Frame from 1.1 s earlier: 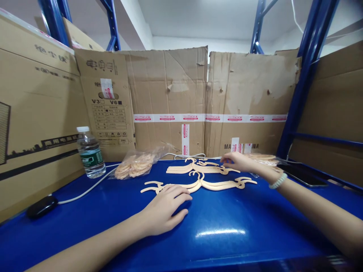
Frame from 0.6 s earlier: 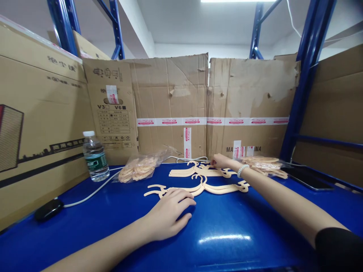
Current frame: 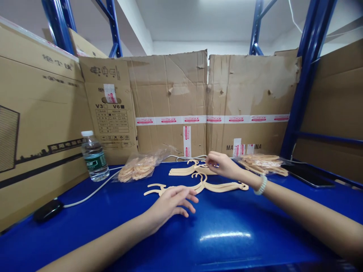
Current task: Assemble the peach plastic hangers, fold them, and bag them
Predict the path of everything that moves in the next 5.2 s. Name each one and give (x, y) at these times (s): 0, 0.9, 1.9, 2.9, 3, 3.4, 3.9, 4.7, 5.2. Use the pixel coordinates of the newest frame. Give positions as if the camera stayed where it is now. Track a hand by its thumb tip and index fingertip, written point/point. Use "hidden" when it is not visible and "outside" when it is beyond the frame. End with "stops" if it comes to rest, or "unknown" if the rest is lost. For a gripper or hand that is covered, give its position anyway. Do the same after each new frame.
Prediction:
peach plastic hanger: (195, 169) (197, 168) (209, 162) (205, 168) (206, 166) (204, 168) (204, 169) (202, 162) (205, 165)
peach hanger extension piece: (202, 171) (174, 169) (162, 171) (162, 172) (163, 172) (163, 171) (163, 172) (156, 174) (162, 193)
left hand: (191, 191)/(196, 196) (183, 182)/(179, 185) (171, 173)/(166, 175) (173, 178)/(166, 178) (172, 177)/(167, 177) (172, 174)/(165, 176) (174, 175)/(168, 178) (172, 174)/(166, 177) (200, 238)/(203, 237)
right hand: (209, 164)/(208, 166) (213, 174)/(212, 174) (224, 169)/(226, 169) (224, 173)/(223, 173) (223, 172)/(224, 172) (225, 170)/(225, 171) (225, 170)/(225, 171) (221, 175)/(221, 175) (224, 178)/(224, 176)

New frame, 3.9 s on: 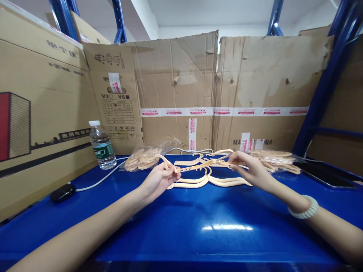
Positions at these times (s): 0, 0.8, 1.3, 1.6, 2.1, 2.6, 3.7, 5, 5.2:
peach plastic hanger: (209, 162) (207, 155) (210, 158) (209, 177) (209, 180) (210, 179) (209, 175) stops
peach hanger extension piece: (167, 163) (160, 165) (166, 184) (162, 184) (163, 187) (165, 181) stops
left hand: (178, 167)/(172, 169) (176, 166)/(170, 168) (203, 230)/(206, 228) (199, 220)/(203, 214) (200, 222)/(205, 212) (197, 212)/(202, 205) (197, 211)/(202, 204) (195, 210)/(201, 200) (195, 210)/(202, 200)
right hand: (231, 165)/(231, 165) (226, 169)/(227, 169) (230, 173)/(230, 171) (232, 191)/(234, 188) (233, 190)/(233, 189) (237, 177)/(240, 177) (239, 181)/(232, 174) (250, 177)/(245, 170) (251, 177)/(245, 171)

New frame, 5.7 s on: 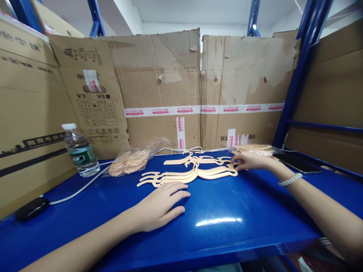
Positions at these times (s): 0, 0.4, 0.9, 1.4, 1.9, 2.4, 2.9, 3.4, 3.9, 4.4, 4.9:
peach plastic hanger: (190, 158) (190, 158) (190, 158) (190, 158) (190, 158) (190, 158) (190, 158) (190, 158) (189, 159) (193, 149) (199, 153)
peach hanger extension piece: hidden hidden hidden (204, 156) (203, 154) (202, 152) (187, 183) (176, 175) (157, 161) (144, 160) (150, 160)
left hand: (184, 208)/(192, 197) (184, 210)/(194, 203) (183, 211)/(193, 203) (183, 211)/(193, 203) (183, 212)/(193, 205) (184, 212)/(195, 201) (184, 187)/(189, 189) (181, 185)/(176, 189) (164, 165)/(160, 172) (158, 162)/(156, 164) (160, 164)/(154, 165)
right hand: (236, 169)/(232, 166) (234, 161)/(232, 157) (232, 162)/(229, 161) (211, 156)/(206, 155) (201, 157)/(200, 154) (210, 150)/(207, 151) (196, 177)/(197, 180) (200, 155)/(202, 159) (202, 161)/(204, 163) (211, 156)/(207, 155) (215, 160)/(213, 161)

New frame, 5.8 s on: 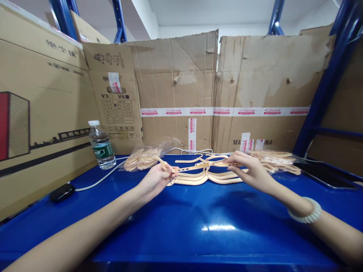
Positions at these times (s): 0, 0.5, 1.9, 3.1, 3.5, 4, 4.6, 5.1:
peach plastic hanger: (209, 164) (208, 164) (209, 180) stops
peach hanger extension piece: (167, 165) (163, 167) (158, 188) (165, 182) stops
left hand: (176, 171)/(169, 170) (172, 174)/(168, 170) (198, 217)/(206, 213) (196, 209)/(202, 203) (185, 204)/(201, 213) (183, 204)/(200, 214) (182, 203)/(199, 213) (183, 201)/(199, 211)
right hand: (230, 166)/(225, 166) (228, 169)/(224, 169) (230, 191)/(229, 190) (251, 168)/(248, 171) (253, 164)/(241, 163) stops

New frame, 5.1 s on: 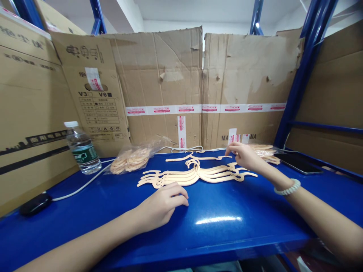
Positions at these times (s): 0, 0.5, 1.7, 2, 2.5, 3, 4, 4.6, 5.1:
peach hanger extension piece: (222, 157) (222, 157) (222, 157) (220, 157) (201, 151) (200, 153) (199, 161) (184, 178) (169, 171)
left hand: (173, 200)/(188, 208) (170, 202)/(188, 207) (173, 200)/(187, 208) (174, 199)/(186, 209) (173, 199)/(186, 209) (174, 200)/(186, 209) (174, 200)/(188, 209) (184, 180)/(179, 182) (179, 175)/(175, 177)
right hand: (241, 157)/(226, 157) (240, 157)/(226, 157) (236, 157)/(225, 158) (235, 157)/(224, 158) (209, 149)/(204, 151) unknown

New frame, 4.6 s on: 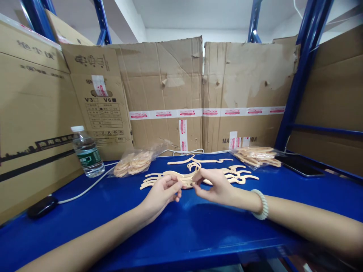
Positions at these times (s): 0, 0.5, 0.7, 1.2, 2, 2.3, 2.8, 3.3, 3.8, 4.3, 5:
peach plastic hanger with extensions: (199, 173) (199, 173) (199, 173) (199, 173) (199, 173) (199, 173) (199, 173) (199, 173) (199, 173) (199, 173) (195, 166)
peach plastic hanger: (200, 176) (200, 176) (200, 176) (200, 176) (200, 176) (200, 176) (200, 176) (200, 176) (200, 176) (200, 176) (195, 168)
peach plastic hanger: (200, 179) (200, 179) (200, 179) (200, 179) (200, 179) (200, 179) (200, 179) (200, 179) (200, 179) (200, 179) (196, 170)
peach plastic hanger: (193, 159) (193, 158) (192, 158) (192, 144) (209, 159) (209, 160) (202, 170) (202, 153) (199, 175) (201, 180) (196, 172)
peach hanger extension piece: (155, 182) (155, 182) (155, 182) (155, 182) (155, 182) (155, 182) (155, 182) (155, 182) (155, 182) (155, 182) (159, 173)
peach hanger extension piece: (153, 184) (153, 184) (153, 184) (153, 184) (153, 184) (153, 184) (153, 184) (153, 184) (153, 184) (153, 184) (157, 175)
peach hanger extension piece: (186, 181) (171, 174) (170, 174) (163, 171) (156, 166) (158, 167) (156, 170) (153, 170) (157, 195) (156, 184) (156, 178)
left hand: (186, 182)/(181, 185) (182, 178)/(178, 180) (181, 178)/(178, 180) (175, 172)/(170, 175) (167, 167)/(162, 169) (169, 170)/(163, 172) (169, 177)/(159, 176) (167, 171)/(161, 171) (191, 223)/(198, 217) (188, 210)/(194, 199) (169, 198)/(186, 196)
right hand: (195, 187)/(195, 188) (206, 160)/(203, 158) (206, 161)/(205, 163) (209, 153)/(209, 152) (222, 168)/(225, 166) (222, 168)/(224, 167) (221, 171)/(221, 170) (219, 168)/(220, 166) (222, 185)/(224, 183) (216, 182)/(208, 174) (210, 178)/(204, 173)

